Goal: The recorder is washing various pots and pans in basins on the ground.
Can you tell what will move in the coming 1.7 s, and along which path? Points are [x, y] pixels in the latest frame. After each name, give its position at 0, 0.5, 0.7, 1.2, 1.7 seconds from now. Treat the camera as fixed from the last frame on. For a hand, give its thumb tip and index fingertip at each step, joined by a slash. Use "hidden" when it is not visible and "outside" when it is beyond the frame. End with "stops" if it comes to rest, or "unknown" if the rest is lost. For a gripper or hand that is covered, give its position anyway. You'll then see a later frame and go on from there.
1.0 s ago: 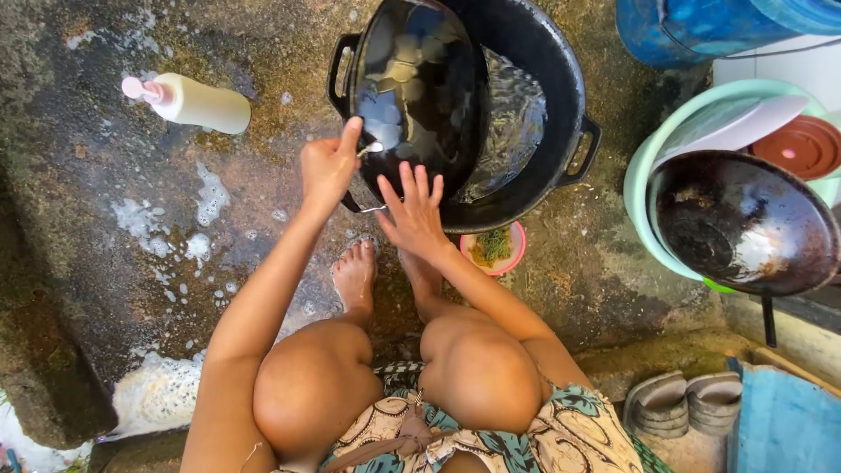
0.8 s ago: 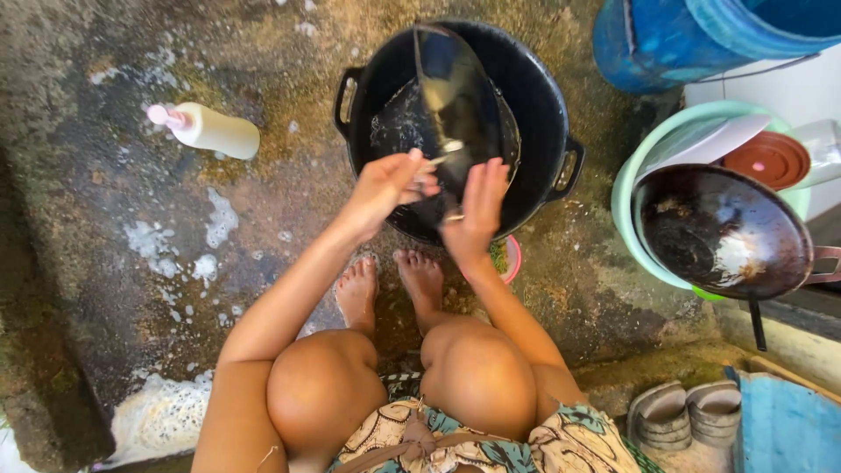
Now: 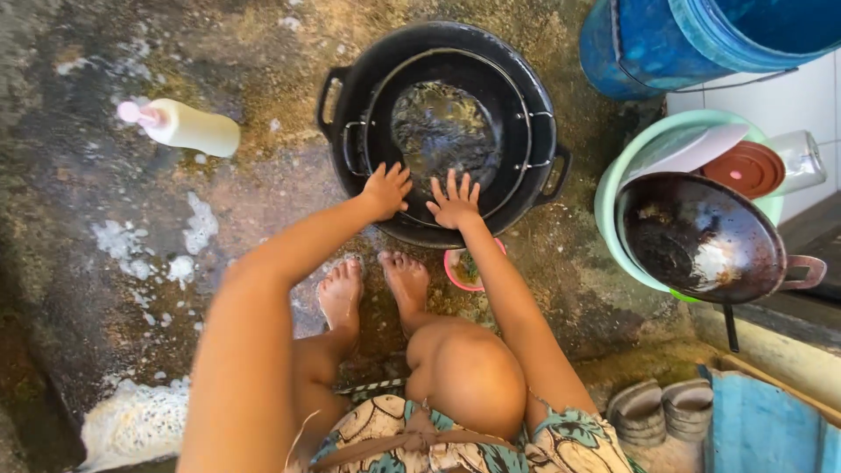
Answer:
left hand: [407, 200]/[408, 175] [407, 147]/[408, 111] [436, 184]/[436, 159] [405, 148]/[406, 128] [404, 187]/[397, 157]
right hand: [430, 201]/[434, 176] [446, 183]/[439, 154] [454, 173]/[452, 162] [452, 167]/[456, 160] [435, 165]/[452, 138]

